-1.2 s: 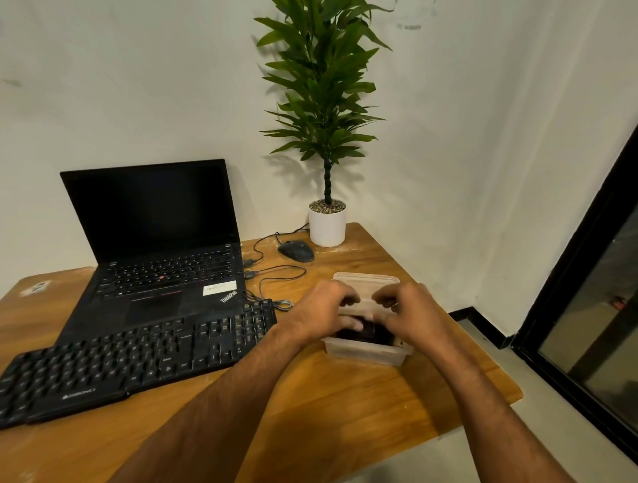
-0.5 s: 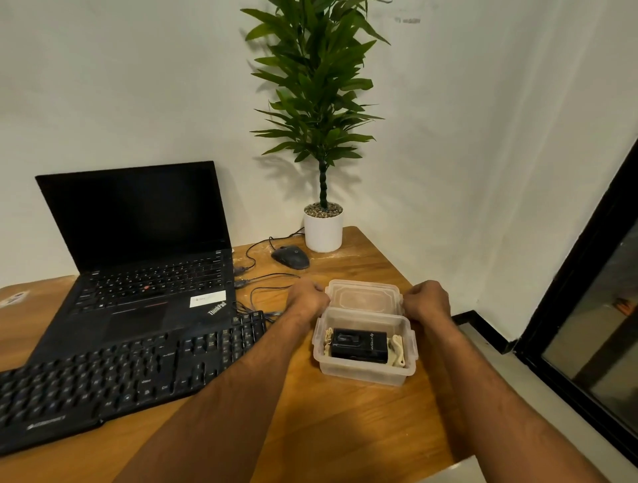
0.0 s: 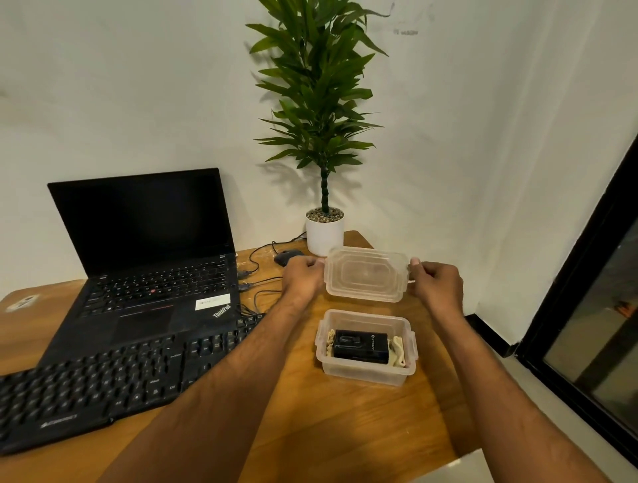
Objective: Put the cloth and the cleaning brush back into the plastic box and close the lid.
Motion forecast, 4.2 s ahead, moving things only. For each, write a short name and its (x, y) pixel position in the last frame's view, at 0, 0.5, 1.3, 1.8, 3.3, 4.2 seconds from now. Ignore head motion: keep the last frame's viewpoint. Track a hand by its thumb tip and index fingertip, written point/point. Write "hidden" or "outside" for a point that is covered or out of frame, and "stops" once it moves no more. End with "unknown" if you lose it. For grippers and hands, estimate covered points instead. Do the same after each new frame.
clear plastic lid: (366, 274) (365, 306) (365, 338) (363, 338) (354, 334) (354, 333)
clear plastic box: (366, 352) (366, 352) (366, 352) (365, 352) (353, 348) (353, 348)
left hand: (321, 261)/(331, 270) (315, 289)/(326, 304) (323, 349)/(317, 324) (373, 338)/(359, 304) (327, 326)/(317, 321) (322, 323)/(319, 321)
right hand: (415, 260)/(407, 276) (417, 298)/(410, 306) (409, 350)/(412, 338) (407, 336)/(409, 337) (361, 346)/(369, 328) (360, 346)/(368, 326)

